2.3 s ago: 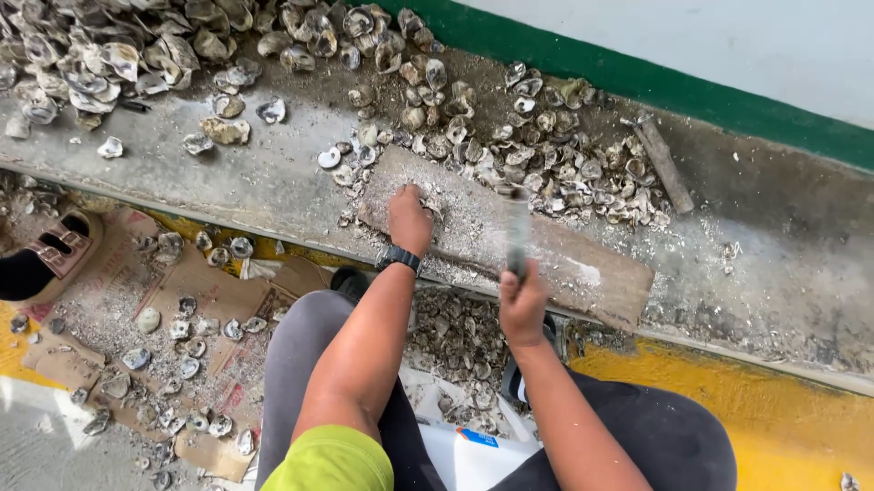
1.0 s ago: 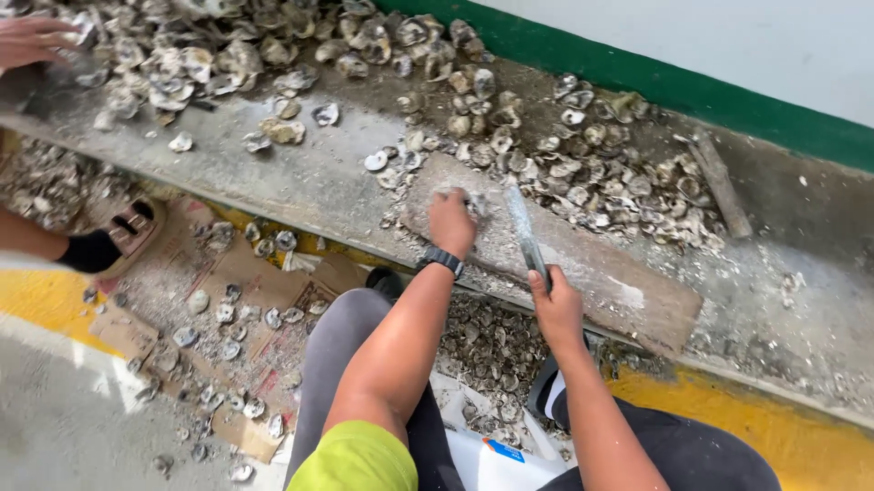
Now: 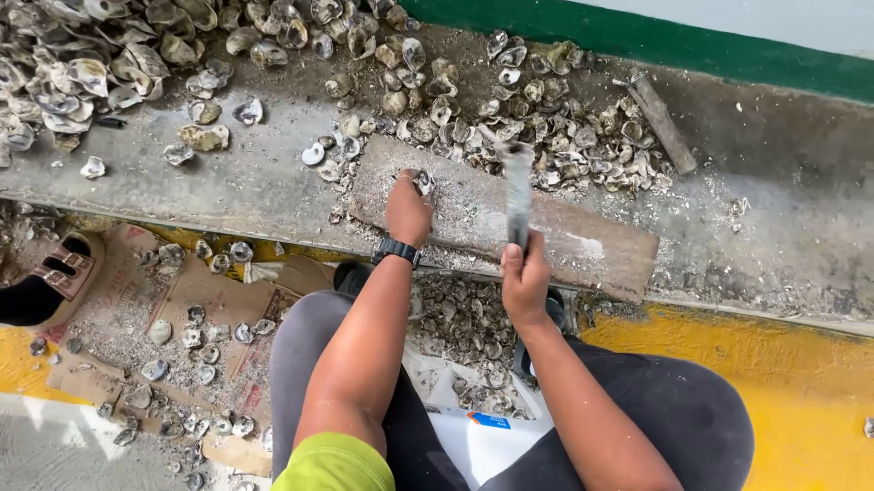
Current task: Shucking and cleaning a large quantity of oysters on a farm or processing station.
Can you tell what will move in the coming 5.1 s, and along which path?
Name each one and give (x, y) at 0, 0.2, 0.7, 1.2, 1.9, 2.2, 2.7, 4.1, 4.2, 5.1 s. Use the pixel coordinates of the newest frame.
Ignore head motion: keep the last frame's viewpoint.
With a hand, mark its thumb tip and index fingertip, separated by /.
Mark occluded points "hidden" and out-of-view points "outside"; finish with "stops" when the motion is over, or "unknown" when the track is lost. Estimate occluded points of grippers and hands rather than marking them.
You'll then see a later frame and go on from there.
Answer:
metal pipe with spike: (518, 218) (474, 231) (476, 232) (549, 231) (492, 220) (478, 227) (482, 237) (491, 231) (497, 225) (500, 211)
yellowish oyster shell: hidden hidden hidden hidden hidden hidden hidden (406, 159) (411, 160) (461, 190)
left hand: (419, 198)/(413, 174) (419, 199)/(414, 174) (424, 201)/(419, 177) (425, 201)/(415, 178) (424, 188)/(411, 171) (423, 189)/(413, 175) (426, 193)/(421, 182) (408, 169)/(386, 147) (412, 166)/(395, 147) (417, 196)/(418, 181)
right hand: (505, 245)/(506, 240) (479, 253)/(495, 257) (480, 252)/(495, 248) (530, 254)/(522, 245) (496, 238)/(496, 249) (482, 247)/(491, 254) (484, 250)/(493, 258) (495, 249)/(510, 262) (501, 243)/(516, 252) (504, 231)/(513, 243)

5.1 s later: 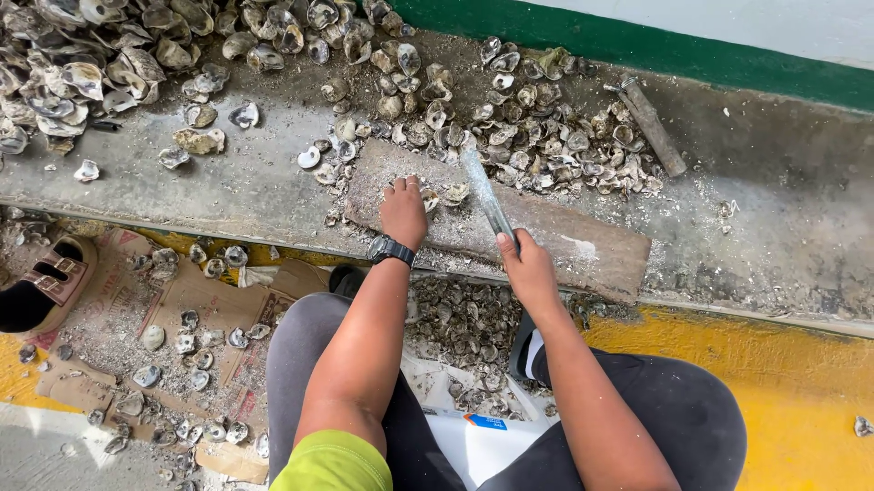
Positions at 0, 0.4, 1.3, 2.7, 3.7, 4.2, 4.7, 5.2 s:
metal pipe with spike: (494, 215) (496, 218) (490, 224) (473, 231) (469, 239) (514, 214) (483, 238) (508, 224)
dark gray oyster shell: (427, 199) (425, 173) (416, 191) (419, 194) (415, 191) (411, 166) (425, 176) (397, 160)
left hand: (412, 201)/(414, 186) (420, 182)/(416, 185) (426, 200)/(410, 198) (419, 202)/(411, 201) (423, 200)/(408, 199) (412, 171)/(407, 169) (428, 183)/(427, 184) (406, 163)/(407, 164)
right hand: (498, 235)/(507, 247) (499, 235)/(506, 250) (486, 243)/(493, 248) (480, 247)/(480, 268) (480, 253)/(491, 266) (517, 238)/(510, 239) (489, 251)/(499, 258) (509, 233)/(506, 246)

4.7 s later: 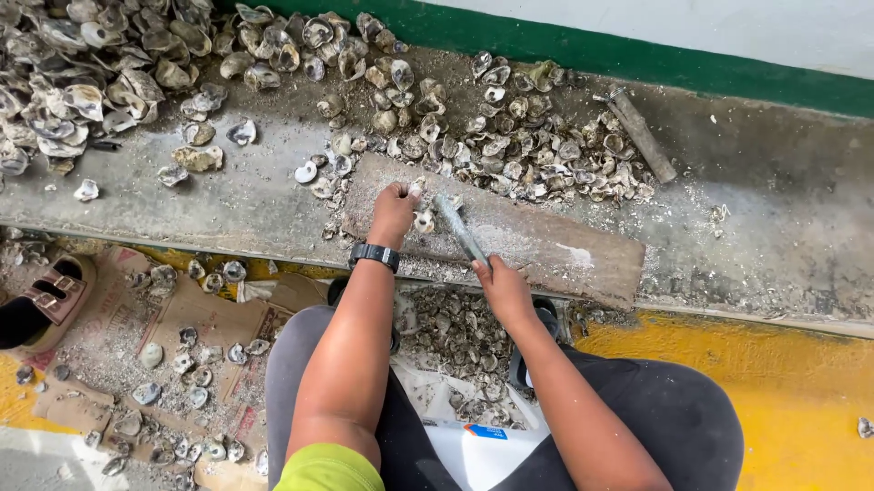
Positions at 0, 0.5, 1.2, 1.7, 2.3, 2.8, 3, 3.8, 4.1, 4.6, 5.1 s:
metal pipe with spike: (471, 247) (494, 232) (476, 242) (486, 234) (491, 237) (494, 232) (491, 235) (487, 238) (484, 234) (465, 245) (460, 252)
gray and white oyster shell: hidden hidden hidden hidden hidden (424, 203) (417, 201) (405, 196) (393, 193) stops
dark gray oyster shell: (414, 188) (385, 174) (397, 194) (410, 189) hidden hidden hidden hidden hidden hidden hidden
left hand: (417, 195)/(416, 196) (394, 176)/(395, 177) (383, 200)/(385, 193) (411, 198)/(407, 195) (421, 215)/(422, 214) (430, 212)/(429, 209) (419, 203)/(417, 201) (404, 201)/(404, 200) (390, 193)/(383, 191) (404, 221)/(401, 219) (397, 220)/(394, 215)
right hand: (477, 259)/(488, 267) (495, 242)/(494, 255) (481, 253)/(486, 270) (492, 244)/(487, 260) (496, 245)/(497, 262) (498, 245)/(507, 261) (495, 248)/(506, 259) (491, 250)/(501, 261) (486, 247)/(497, 262) (471, 257)/(484, 272) (468, 264)/(480, 277)

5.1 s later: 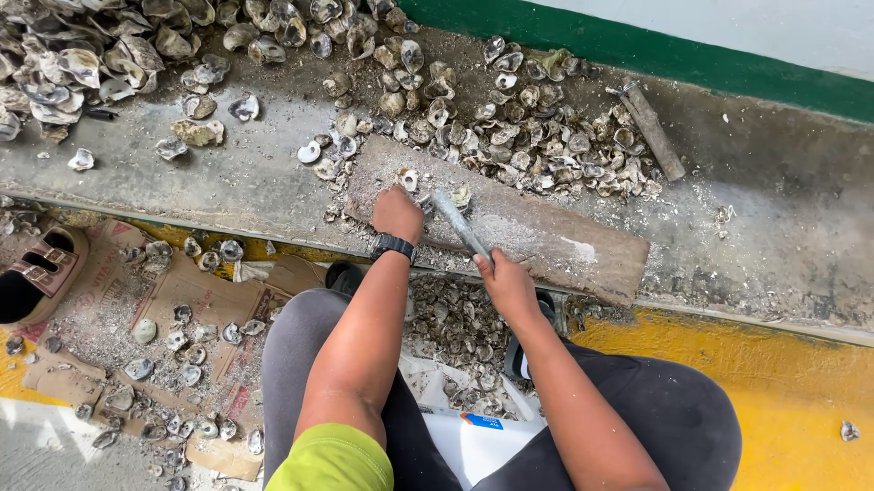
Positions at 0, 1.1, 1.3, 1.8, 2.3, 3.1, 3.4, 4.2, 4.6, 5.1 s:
metal pipe with spike: (471, 240) (503, 232) (471, 244) (479, 255) (522, 230) (512, 229) (485, 232) (477, 241) (484, 227) (475, 242)
yellowish oyster shell: (460, 198) (460, 198) (460, 198) (460, 198) (460, 198) (449, 200) (433, 199) (435, 209) stops
left hand: (407, 204)/(404, 199) (410, 208)/(405, 200) (412, 210)/(407, 202) (409, 208)/(404, 204) (414, 185)/(407, 187) (435, 195)/(436, 195) (419, 201)/(418, 191) (421, 205)/(419, 200) stops
right hand: (479, 253)/(490, 267) (506, 251)/(496, 254) (477, 258)/(489, 267) (474, 258)/(493, 267) (527, 231)/(513, 246) (516, 232)/(504, 248) (490, 244)/(495, 262) (483, 256)/(495, 265) (504, 258)/(503, 250) (481, 251)/(498, 250)

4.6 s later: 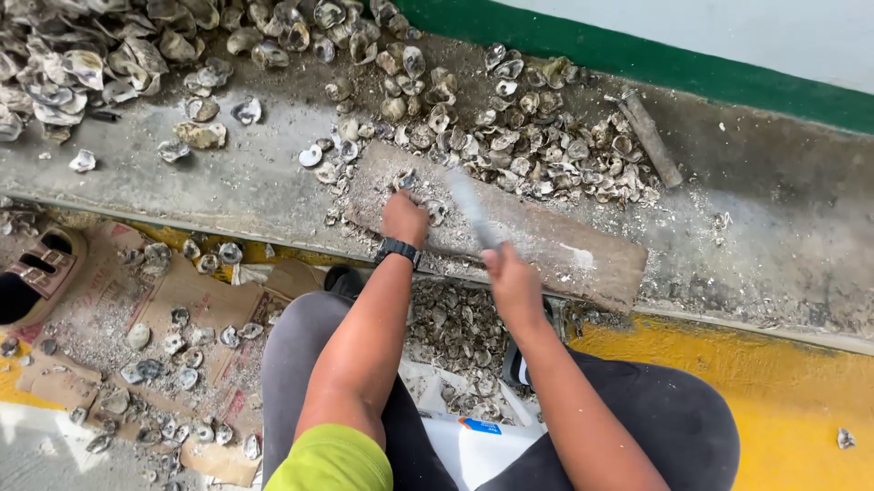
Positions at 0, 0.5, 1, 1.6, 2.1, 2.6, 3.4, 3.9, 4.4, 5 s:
metal pipe with spike: (482, 229) (474, 244) (505, 218) (527, 235) (546, 236) (539, 234) (543, 228) (520, 238) (507, 240) (512, 239)
yellowish oyster shell: (434, 213) (431, 214) (437, 198) (489, 205) (514, 223) (514, 223) (499, 218) (450, 205) (448, 203) (431, 189)
left hand: (418, 209)/(417, 202) (421, 207)/(414, 203) (425, 196)/(422, 192) (465, 197)/(463, 195) (476, 203)/(480, 202) (470, 195)/(466, 193) (492, 214)/(489, 206) (421, 189)/(425, 179) (439, 203)/(449, 203) (405, 196)/(402, 177)
right hand: (502, 259)/(501, 252) (480, 253)/(496, 251) (509, 235)/(511, 245) (499, 243)/(511, 234) (521, 240)/(524, 241) (514, 243)/(523, 245) (514, 239)/(520, 224) (503, 243)/(505, 238) (488, 247)/(491, 244) (497, 242)/(498, 238)

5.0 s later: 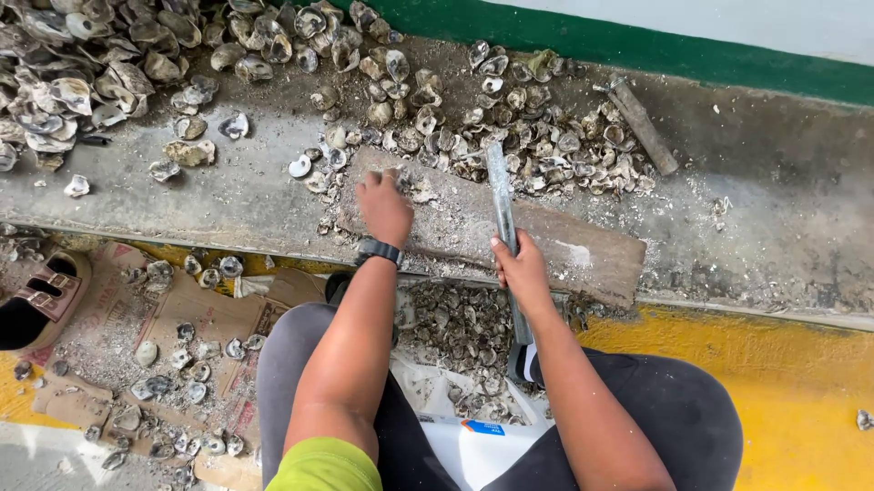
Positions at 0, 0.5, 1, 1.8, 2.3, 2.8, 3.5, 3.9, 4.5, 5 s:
metal pipe with spike: (508, 237) (505, 232) (512, 225) (559, 271) (500, 231) (476, 228) (452, 243) (452, 247) (471, 235) (486, 218)
gray and white oyster shell: (397, 179) (382, 169) (376, 174) hidden hidden hidden hidden hidden hidden hidden
yellowish oyster shell: (423, 192) (423, 192) (423, 192) (423, 192) (425, 202) (413, 201) (408, 204) (405, 205) (410, 204) (441, 238)
left hand: (400, 198)/(396, 179) (382, 197)/(386, 167) (395, 178)/(366, 171) (274, 277)/(225, 251) (415, 220)/(420, 196) (395, 205)/(394, 202) (396, 212)/(395, 211) (396, 211)/(395, 213) (397, 207)/(394, 211) (402, 194)/(394, 204)
right hand: (492, 241)/(494, 237) (491, 239)/(493, 237) (493, 224)/(494, 220) (546, 268)/(541, 280) (487, 227)/(489, 237) (467, 246)/(474, 248) (453, 261)/(470, 260) (455, 263)/(471, 265) (472, 252)/(479, 245) (486, 232)/(494, 237)

